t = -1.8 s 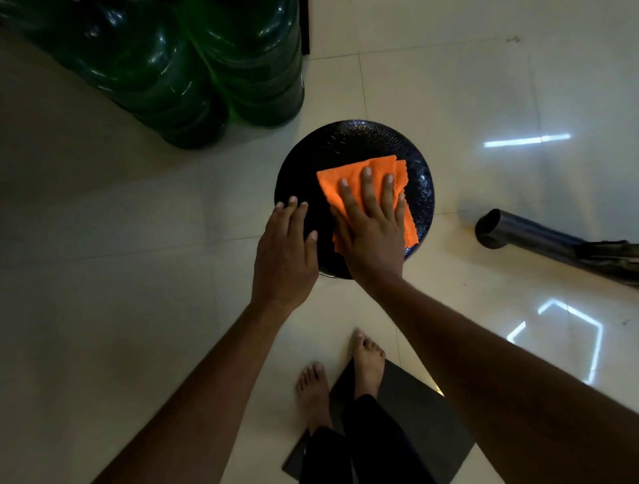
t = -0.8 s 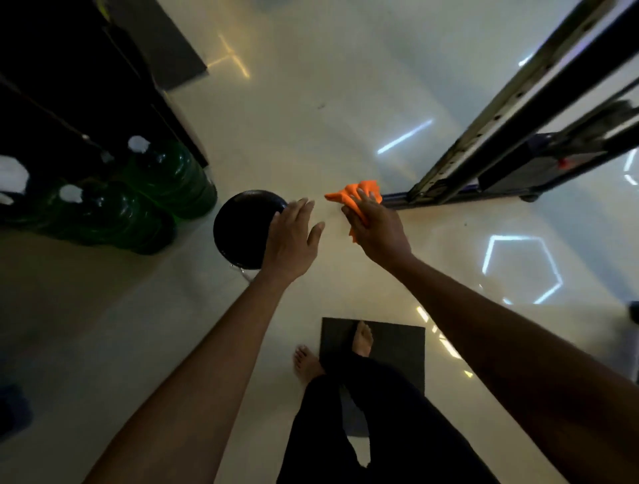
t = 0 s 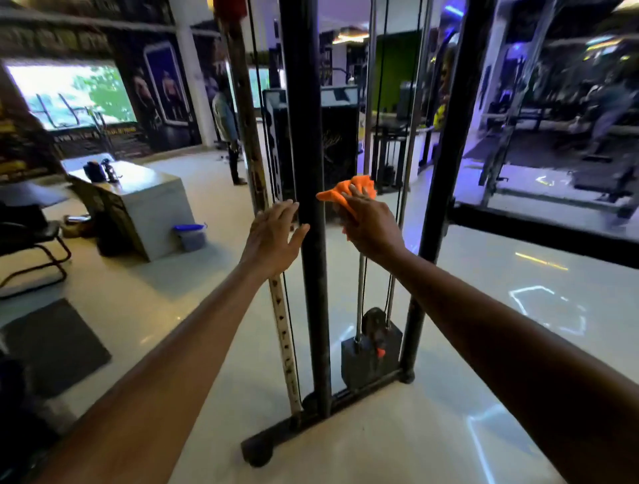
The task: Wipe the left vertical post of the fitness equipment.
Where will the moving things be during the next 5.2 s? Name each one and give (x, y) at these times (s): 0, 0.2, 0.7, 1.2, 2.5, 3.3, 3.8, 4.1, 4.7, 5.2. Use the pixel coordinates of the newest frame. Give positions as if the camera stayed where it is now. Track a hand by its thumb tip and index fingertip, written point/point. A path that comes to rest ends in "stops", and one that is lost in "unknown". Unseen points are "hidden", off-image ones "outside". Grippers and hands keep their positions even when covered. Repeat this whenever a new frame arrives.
orange cloth: (349, 193) (371, 103) outside outside outside outside outside outside outside (307, 13)
left hand: (305, 223)/(295, 201) (325, 143)/(314, 120) outside outside outside outside outside outside outside outside
right hand: (335, 207)/(327, 189) (356, 116)/(348, 104) outside outside outside outside outside outside outside (292, 26)/outside

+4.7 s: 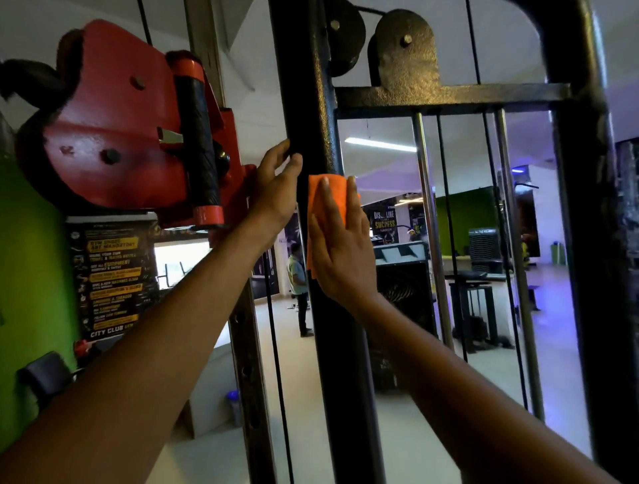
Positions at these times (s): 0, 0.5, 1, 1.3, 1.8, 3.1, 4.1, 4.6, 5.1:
orange cloth: (329, 215) (332, 237) (335, 274) (338, 292) (342, 303) (348, 373) (348, 397) (353, 419) (359, 457)
left hand: (300, 152)/(297, 141) (304, 178)/(294, 151) (308, 200)/(293, 171) (312, 212)/(294, 183) (315, 235)/(296, 206) (318, 282)/(314, 263) (319, 324)/(311, 296) (321, 350)/(314, 321) (324, 379)/(320, 352)
right hand: (314, 219)/(332, 179) (312, 253)/(328, 210) (316, 291)/(335, 248) (320, 307)/(338, 265) (325, 314)/(343, 273) (331, 388)/(348, 345) (337, 406)/(356, 361) (332, 436)/(354, 394) (336, 479)/(354, 433)

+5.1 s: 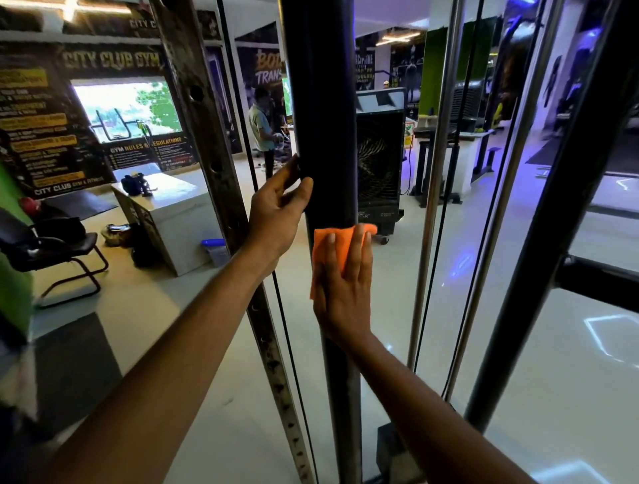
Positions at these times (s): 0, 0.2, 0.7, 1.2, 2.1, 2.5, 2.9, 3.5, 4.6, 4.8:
orange cloth: (339, 253) (341, 245) (342, 265) (345, 294) (347, 345) (347, 366) (349, 378) (353, 430) (353, 451) (353, 442)
left hand: (308, 181)/(302, 156) (309, 189)/(301, 167) (315, 233)/(306, 213) (323, 269)/(312, 254) (324, 331)/(319, 314) (329, 351)/(322, 330) (325, 359)/(328, 346) (333, 390)/(330, 373) (335, 416)/(329, 399) (336, 421)/(328, 404)
right hand: (317, 272)/(337, 233) (319, 266)/(339, 231) (322, 289)/(340, 254) (324, 316)/(353, 280) (330, 360)/(352, 335) (332, 378)/(350, 352) (338, 386)/(355, 363) (343, 436)/(356, 417) (341, 461)/(353, 445) (343, 455)/(352, 430)

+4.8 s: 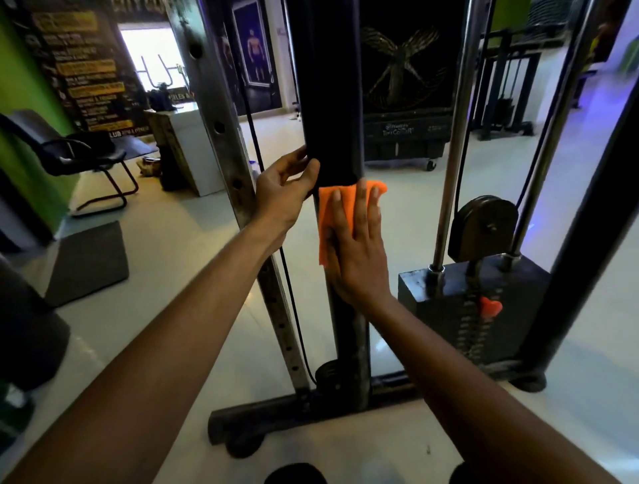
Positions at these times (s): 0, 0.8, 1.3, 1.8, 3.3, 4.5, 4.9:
orange cloth: (346, 214) (350, 286) (350, 297) (353, 321) (355, 347) (358, 382) (361, 389)
left hand: (315, 164)/(307, 150) (322, 226)/(316, 213) (326, 248)/(320, 235) (327, 258)/(325, 242) (333, 322)/(330, 309) (338, 367)/(332, 348) (340, 383)/(330, 359)
right hand: (327, 232)/(345, 194) (333, 304)/(347, 270) (333, 311)/(345, 282) (343, 333)/(355, 301) (342, 360)/(357, 334) (351, 390)/(366, 370) (352, 399)/(367, 379)

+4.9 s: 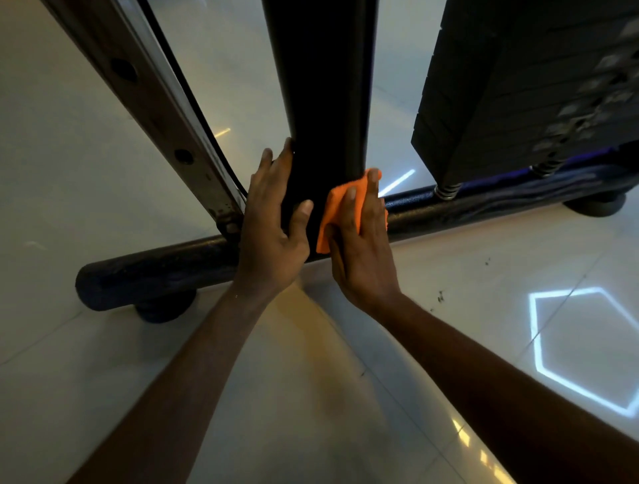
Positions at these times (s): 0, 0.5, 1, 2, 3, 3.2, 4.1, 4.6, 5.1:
orange cloth: (347, 208) (352, 219) (357, 225) (358, 245) (289, 249) (286, 248) (251, 283) (187, 265) (194, 258)
left hand: (304, 197)/(282, 150) (304, 225)/(278, 173) (308, 218)/(276, 174) (296, 281)/(285, 248) (232, 272)/(218, 240) (232, 272)/(218, 235) (199, 282)/(201, 252) (133, 289)/(129, 265) (105, 290)/(81, 267)
right hand: (329, 229)/(361, 182) (339, 235)/(368, 191) (340, 233)/(378, 199) (355, 260)/(364, 220) (266, 259)/(274, 224) (260, 261)/(271, 224) (251, 281)/(249, 260) (190, 288)/(172, 247) (179, 285)/(168, 249)

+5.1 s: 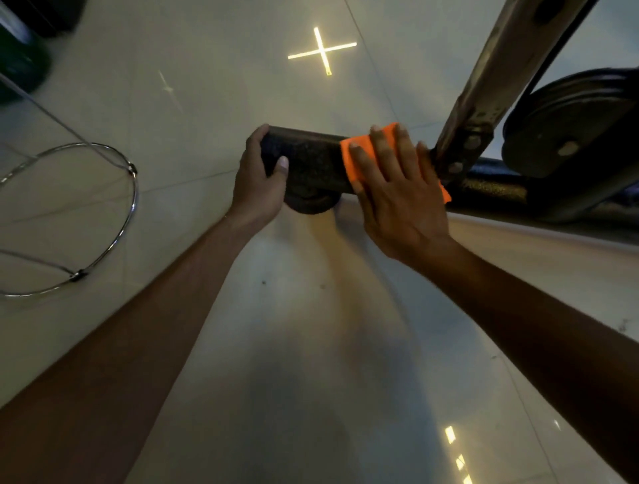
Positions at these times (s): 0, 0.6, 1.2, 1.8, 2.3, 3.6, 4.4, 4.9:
orange cloth: (387, 162) (371, 165) (324, 156) (305, 151) (366, 163) (422, 212) outside outside
left hand: (282, 158)/(266, 126) (238, 128)/(266, 144) (200, 117)/(270, 157) (195, 131)/(263, 156) (273, 146)/(265, 127) (381, 225)/(376, 177) (590, 216)/outside (580, 211)/outside
right hand: (360, 183)/(362, 140) (334, 175)/(344, 132) (288, 190)/(278, 134) (264, 173)/(258, 117) (326, 175)/(327, 131) (413, 225)/(410, 185) (624, 223)/outside (611, 225)/outside

